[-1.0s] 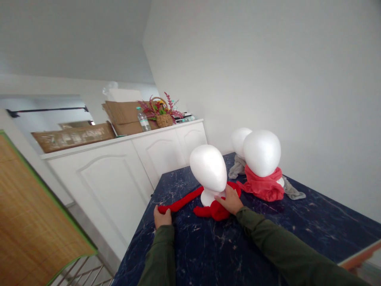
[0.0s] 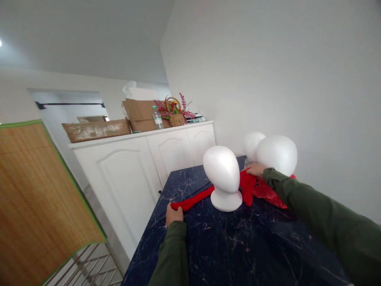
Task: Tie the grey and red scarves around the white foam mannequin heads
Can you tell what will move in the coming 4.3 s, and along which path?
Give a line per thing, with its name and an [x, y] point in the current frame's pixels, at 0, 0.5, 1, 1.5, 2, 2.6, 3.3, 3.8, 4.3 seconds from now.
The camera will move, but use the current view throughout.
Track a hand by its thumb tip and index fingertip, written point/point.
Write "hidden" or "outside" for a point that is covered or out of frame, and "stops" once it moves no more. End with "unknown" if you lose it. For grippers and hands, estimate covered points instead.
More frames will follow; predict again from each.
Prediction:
bright red scarf: [245, 183] [225, 203] [195, 233] [210, 230] stops
white foam mannequin head: [223, 175] [223, 175] [223, 175] [223, 175] [222, 172] [168, 173] [168, 171] [171, 172] [171, 172]
left hand: [181, 206]/[173, 201] [180, 201]/[183, 197] [181, 198]/[185, 195] [209, 202]/[206, 197] [228, 194]/[218, 183] [184, 187]/[166, 188] [177, 191]/[163, 192] [203, 208]/[198, 200] [208, 214]/[205, 208]

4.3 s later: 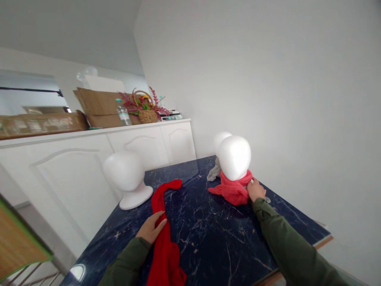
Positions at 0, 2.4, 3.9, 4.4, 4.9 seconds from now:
coral red scarf: [234, 190] [171, 209] [108, 133] [159, 230] [179, 227]
white foam mannequin head: [235, 159] [235, 159] [235, 159] [235, 159] [210, 180]
left hand: [165, 220]/[165, 213] [156, 201]/[156, 195] outside/[107, 17] unknown
right hand: [250, 182]/[252, 179] [226, 195]/[225, 197] outside/[138, 225] outside/[167, 279] [215, 213]/[225, 193]

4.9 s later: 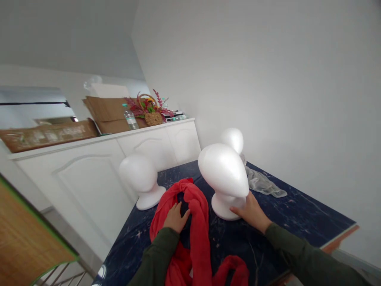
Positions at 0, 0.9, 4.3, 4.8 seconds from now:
white foam mannequin head: [224, 176] [189, 177] [113, 209] [113, 209]
grey scarf: [257, 180] [257, 180] [224, 185] [220, 186]
left hand: [190, 211]/[185, 206] [185, 220]/[174, 196] [206, 197]/[205, 199] [201, 195]/[199, 193]
right hand: [233, 207]/[241, 188] [184, 207]/[190, 194] [246, 160]/[247, 161] [230, 159]/[243, 151]

